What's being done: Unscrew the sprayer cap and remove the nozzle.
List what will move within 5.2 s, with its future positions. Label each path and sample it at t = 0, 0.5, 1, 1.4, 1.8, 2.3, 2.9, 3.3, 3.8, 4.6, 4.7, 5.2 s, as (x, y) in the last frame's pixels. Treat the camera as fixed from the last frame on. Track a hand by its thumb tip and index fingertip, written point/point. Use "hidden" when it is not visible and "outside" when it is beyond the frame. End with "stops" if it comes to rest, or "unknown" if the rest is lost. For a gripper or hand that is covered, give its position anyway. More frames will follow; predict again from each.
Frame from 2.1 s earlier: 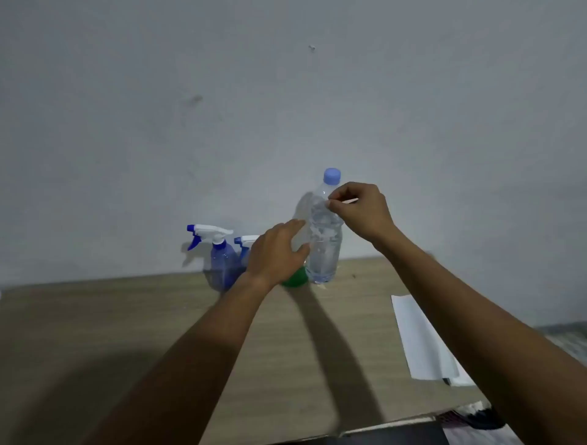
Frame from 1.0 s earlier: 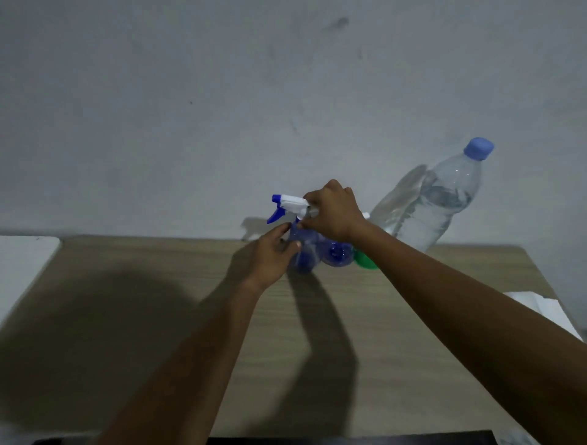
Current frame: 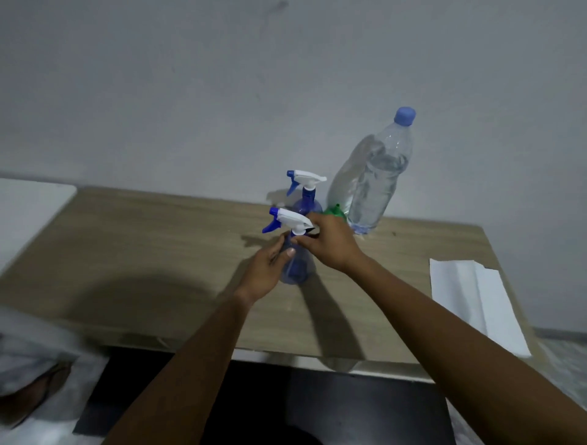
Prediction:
translucent blue spray bottle body: (297, 263) (296, 265) (295, 266) (294, 266) (294, 268) (293, 270) (292, 270) (293, 269) (293, 270) (293, 265) (291, 265) (283, 265)
white and blue trigger spray nozzle: (292, 220) (292, 221) (291, 220) (289, 223) (291, 224) (290, 226) (290, 221) (289, 222) (291, 224) (315, 109) (317, 151) (293, 235)
right hand: (294, 241)/(305, 236) (291, 240)/(298, 229) (295, 242)/(299, 240) (290, 244)/(294, 230) (286, 244)/(295, 225) (297, 246)/(292, 234) (291, 246)/(296, 236) (293, 244)/(291, 230) (290, 243)/(296, 229) (320, 135)/(325, 120) (321, 171)/(328, 157) (294, 250)/(298, 245)

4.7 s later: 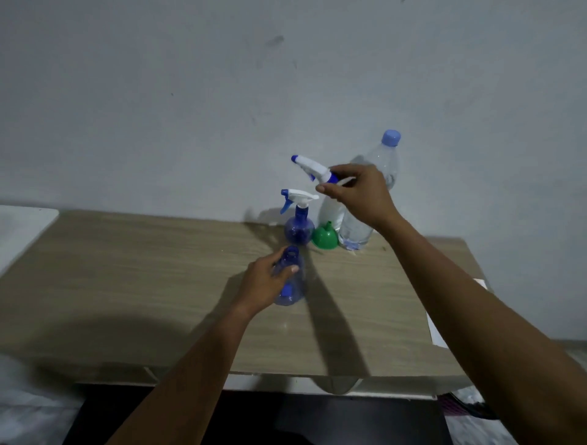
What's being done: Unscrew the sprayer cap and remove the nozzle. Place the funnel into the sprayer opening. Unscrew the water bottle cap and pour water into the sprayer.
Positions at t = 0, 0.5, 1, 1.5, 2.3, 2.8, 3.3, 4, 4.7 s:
translucent blue spray bottle body: (291, 281) (282, 282) (280, 282) (280, 281) (280, 283) (279, 286) (279, 287) (294, 285) (294, 285)
white and blue trigger spray nozzle: (314, 169) (288, 253) (291, 258) stops
green plastic funnel: (325, 236) (325, 236) (326, 226) (321, 240) (306, 229) (282, 239) (281, 243) (294, 238) (294, 238)
large clear plastic water bottle: (365, 202) (365, 202) (365, 202) (365, 202) (365, 202) (365, 202) (365, 202) (365, 202) (390, 205)
light blue bottle cap: (391, 138) (391, 138) (391, 138) (391, 138) (391, 138) (391, 138) (391, 138) (391, 138) (409, 153)
left hand: (296, 269)/(297, 248) (287, 273)/(283, 254) (281, 275)/(281, 254) (282, 273)/(282, 253) (279, 272)/(279, 251) (278, 272)/(283, 257) (285, 269)/(285, 256) (358, 263)/(351, 253) (406, 193)/(379, 172)
right hand: (318, 188)/(324, 175) (290, 267)/(294, 262) (320, 231)/(332, 221) (326, 236)/(330, 234) (294, 250)/(308, 224) (282, 265)/(293, 227) (295, 269)/(305, 227) (366, 228)/(368, 208) (402, 161)/(404, 154)

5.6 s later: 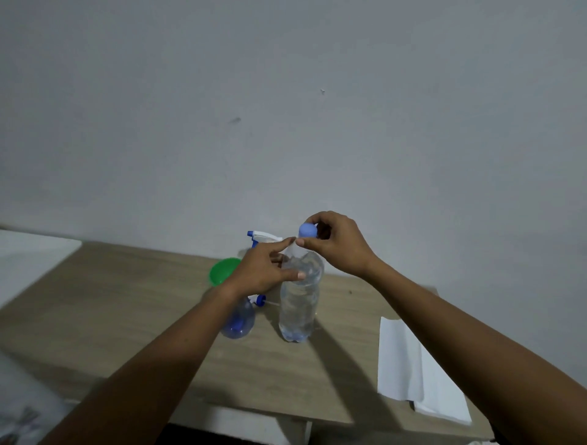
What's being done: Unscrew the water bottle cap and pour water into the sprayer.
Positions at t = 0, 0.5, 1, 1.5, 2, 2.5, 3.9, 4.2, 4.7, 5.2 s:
translucent blue spray bottle body: (238, 319) (238, 319) (238, 319) (238, 319) (238, 319) (238, 319) (238, 319) (238, 319) (225, 316) (228, 318)
large clear plastic water bottle: (301, 290) (297, 289) (298, 288) (298, 288) (297, 287) (296, 287) (298, 283) (288, 286) (269, 290) (271, 301)
light blue bottle cap: (308, 230) (299, 228) (298, 228) (298, 227) (297, 225) (298, 226) (320, 358) stops
left hand: (308, 277)/(298, 240) (304, 262)/(305, 237) (303, 260)/(301, 239) (303, 259)/(301, 237) (303, 258)/(300, 234) (305, 259)/(302, 236) (284, 269)/(275, 244) (225, 327)/(223, 330) (232, 312)/(228, 286) (235, 311)/(236, 292)
right hand: (297, 240)/(305, 230) (292, 234)/(296, 229) (289, 240)/(299, 229) (291, 235)/(299, 227) (291, 232)/(299, 226) (291, 234)/(294, 222) (284, 292)/(321, 246) (269, 289)/(299, 256) (246, 296)/(286, 260) (257, 297)/(282, 266)

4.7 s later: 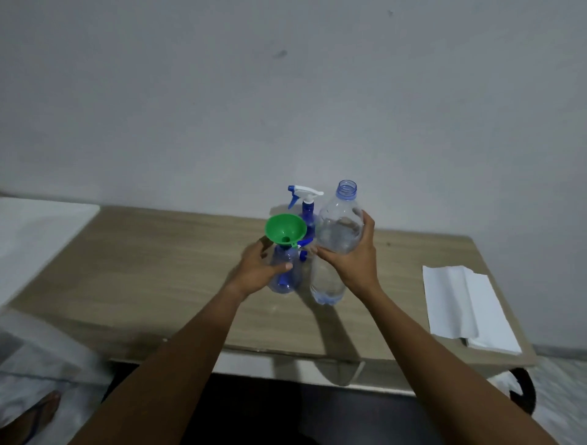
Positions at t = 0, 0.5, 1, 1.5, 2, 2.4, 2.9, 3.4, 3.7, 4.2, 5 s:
large clear plastic water bottle: (336, 243) (340, 254) (362, 271) (367, 279) (383, 291) (387, 293) (392, 295) stops
left hand: (296, 267)/(281, 242) (293, 266)/(289, 248) (289, 265)/(290, 259) stops
right hand: (313, 250)/(351, 212) (325, 250)/(349, 217) (340, 265)/(347, 228) (340, 270)/(335, 237) (348, 280)/(337, 252) (346, 283)/(332, 253) (351, 282)/(338, 258) stops

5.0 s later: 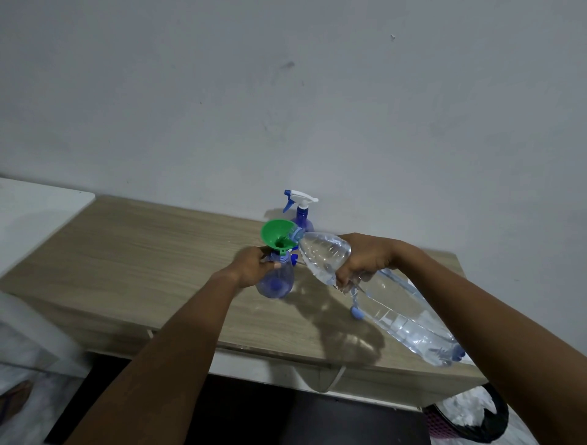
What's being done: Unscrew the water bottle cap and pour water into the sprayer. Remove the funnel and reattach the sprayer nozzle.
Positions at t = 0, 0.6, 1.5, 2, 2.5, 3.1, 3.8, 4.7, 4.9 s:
translucent blue spray bottle body: (275, 278) (276, 277) (277, 276) (272, 289) (266, 295) (245, 270) stops
white and blue trigger spray nozzle: (294, 258) (294, 258) (294, 258) (294, 258) (294, 258) (294, 258) (294, 258) (286, 249) (279, 227)
green plastic funnel: (280, 235) (280, 235) (280, 235) (281, 246) (278, 248) (286, 264) (285, 280) (291, 289) (291, 289)
large clear plastic water bottle: (379, 297) (350, 260) (345, 231) stops
left hand: (281, 264)/(280, 256) (279, 265)/(280, 255) (278, 266)/(283, 256) (276, 275)/(281, 264) (264, 283)/(272, 269) (244, 262)/(245, 242) stops
right hand: (338, 283)/(325, 261) (332, 255)/(340, 221) (327, 235)/(365, 210) (279, 276)/(296, 244) (275, 274)/(286, 240) (277, 278)/(292, 254) (274, 294)/(297, 262) (275, 253)/(283, 250) (272, 227)/(273, 225)

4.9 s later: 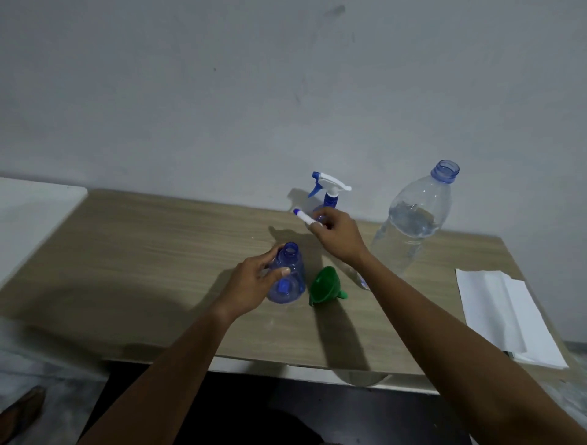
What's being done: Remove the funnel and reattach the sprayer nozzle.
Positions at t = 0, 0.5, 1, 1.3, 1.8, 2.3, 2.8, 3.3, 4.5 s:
white and blue trigger spray nozzle: (307, 218) (317, 142) (288, 218) (285, 228) (282, 227) (286, 225) (289, 224) (287, 231) (296, 227)
right hand: (312, 225)/(311, 221) (323, 157)/(319, 139) (293, 229)/(291, 219) (290, 241)/(285, 230) (288, 244)/(287, 243) (290, 251)/(295, 246) (291, 248)/(290, 243) (291, 250)/(286, 244) (281, 254)/(302, 247)

